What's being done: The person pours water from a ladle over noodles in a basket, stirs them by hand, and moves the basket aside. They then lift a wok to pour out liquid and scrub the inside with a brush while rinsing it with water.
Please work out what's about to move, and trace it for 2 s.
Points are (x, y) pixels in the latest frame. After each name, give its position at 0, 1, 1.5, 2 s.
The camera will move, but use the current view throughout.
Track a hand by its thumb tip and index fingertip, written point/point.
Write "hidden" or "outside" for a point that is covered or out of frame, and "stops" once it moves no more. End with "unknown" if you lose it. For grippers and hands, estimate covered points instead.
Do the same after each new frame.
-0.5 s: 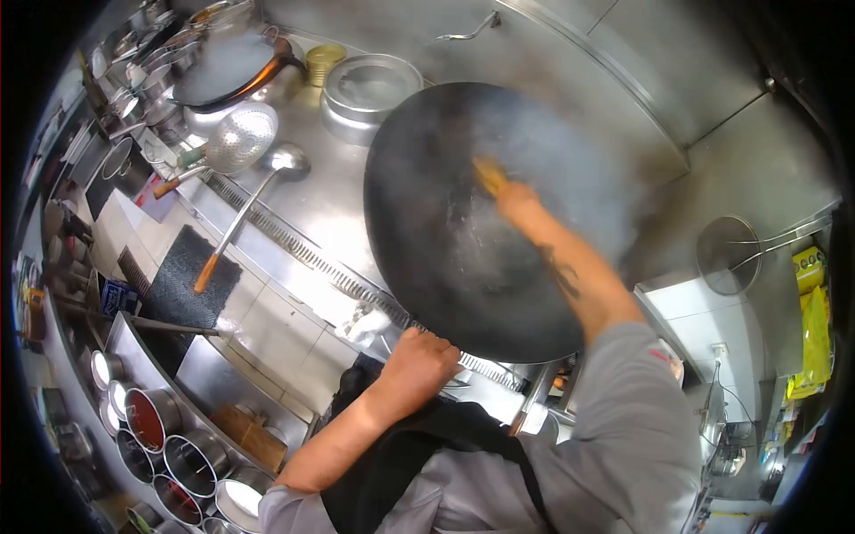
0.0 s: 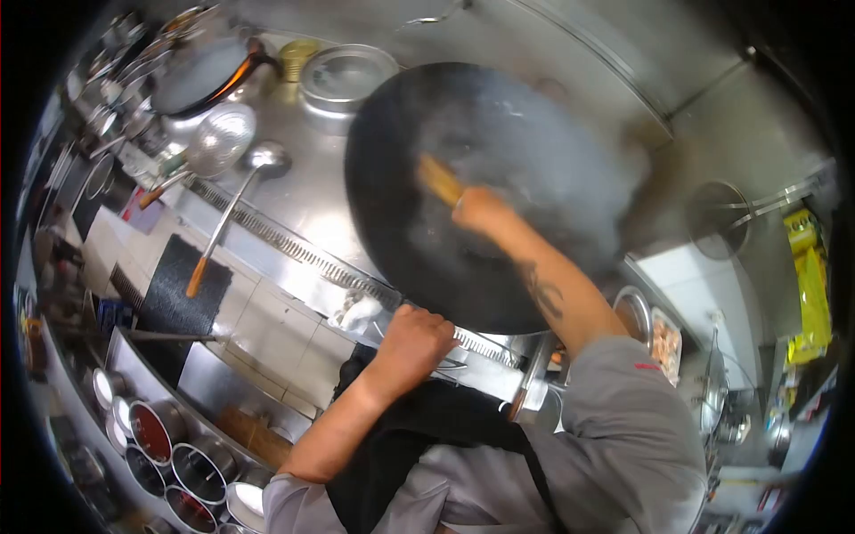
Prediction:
bamboo wok brush: (441, 182) (559, 228) (422, 172) (521, 178)
right hand: (459, 215)/(468, 209) (578, 245)/(582, 237) (444, 210)/(445, 196) (524, 211)/(525, 194)

